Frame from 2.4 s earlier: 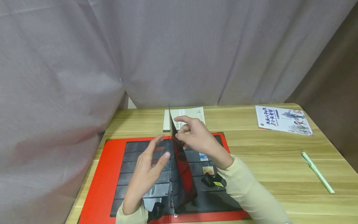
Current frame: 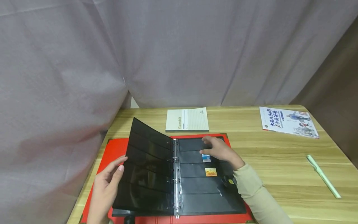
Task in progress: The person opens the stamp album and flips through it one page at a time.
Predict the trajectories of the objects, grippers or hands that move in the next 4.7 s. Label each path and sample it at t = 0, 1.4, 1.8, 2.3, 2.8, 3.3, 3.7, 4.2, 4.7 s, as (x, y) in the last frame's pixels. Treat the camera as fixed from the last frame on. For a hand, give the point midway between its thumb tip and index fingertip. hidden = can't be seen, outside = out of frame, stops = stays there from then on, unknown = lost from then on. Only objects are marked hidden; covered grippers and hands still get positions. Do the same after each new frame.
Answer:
black album page with yellow and purple stamps: (148, 169) (145, 176) stops
left hand: (133, 160) (130, 174) (131, 176) (134, 176) (141, 172) (159, 174) (165, 177) (166, 180) (167, 180)
right hand: (206, 145) (217, 146) (218, 148) (219, 148) (220, 149) (220, 149) (220, 149) (218, 150) (219, 147)

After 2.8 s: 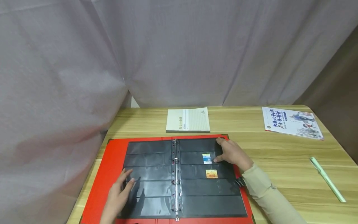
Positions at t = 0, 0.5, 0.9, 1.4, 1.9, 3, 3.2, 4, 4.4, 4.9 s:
black album page with blue and orange stamps: (209, 177) (209, 177) (209, 177) (209, 177) (210, 176) (210, 176) (210, 175) (210, 174) (210, 171) (206, 168)
left hand: (141, 173) (159, 175) (165, 179) (166, 181) (167, 181) (166, 180) (166, 180) (165, 176) (168, 172) (167, 167)
right hand: (221, 150) (221, 150) (221, 150) (219, 152) (220, 149) (231, 146) (234, 148) (237, 152) (234, 148) (225, 143)

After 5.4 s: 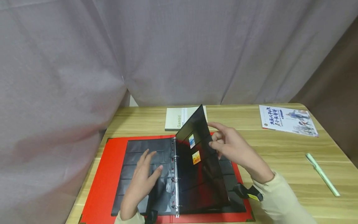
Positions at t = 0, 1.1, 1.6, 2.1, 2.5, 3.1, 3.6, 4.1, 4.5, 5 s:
black album page with blue and orange stamps: (198, 164) (174, 166) (167, 164) (157, 166) (151, 169) (145, 171) (144, 173) (144, 176) stops
black album page with green and yellow stamps: (228, 177) (228, 177) (228, 177) (228, 177) (228, 177) (228, 177) (228, 177) (228, 177) (228, 177) (207, 174)
left hand: (166, 158) (171, 144) (169, 149) (154, 155) (141, 162) (126, 167) (122, 173) (127, 178) (130, 182) (134, 184)
right hand: (214, 133) (173, 131) (172, 132) (194, 137) (207, 139) (218, 145) (222, 147) (220, 150) stops

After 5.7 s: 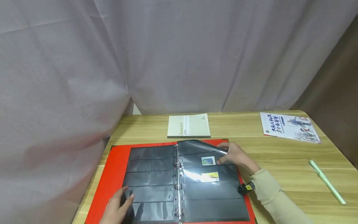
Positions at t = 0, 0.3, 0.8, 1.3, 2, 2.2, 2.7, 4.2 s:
black album page with green and yellow stamps: (210, 180) (210, 179) (211, 180) (211, 180) (211, 179) (211, 179) (210, 178) (197, 171)
right hand: (222, 156) (223, 154) (223, 152) (224, 152) (228, 152) (229, 153) (226, 157) (212, 136)

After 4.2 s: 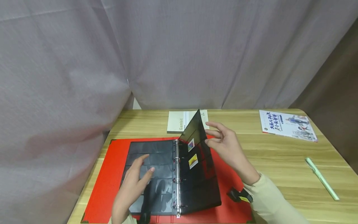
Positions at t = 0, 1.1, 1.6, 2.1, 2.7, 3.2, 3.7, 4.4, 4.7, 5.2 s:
black album page with green and yellow stamps: (196, 166) (189, 163) (189, 163) (176, 166) (169, 159) (164, 162) (157, 164) (149, 169) (147, 171) (146, 173)
left hand: (159, 160) (185, 145) (192, 144) (184, 142) (171, 145) (162, 147) (150, 151) (134, 160) (132, 163) (129, 166)
right hand: (212, 132) (199, 123) (195, 122) (178, 123) (190, 132) (211, 143) (216, 150) (217, 155) stops

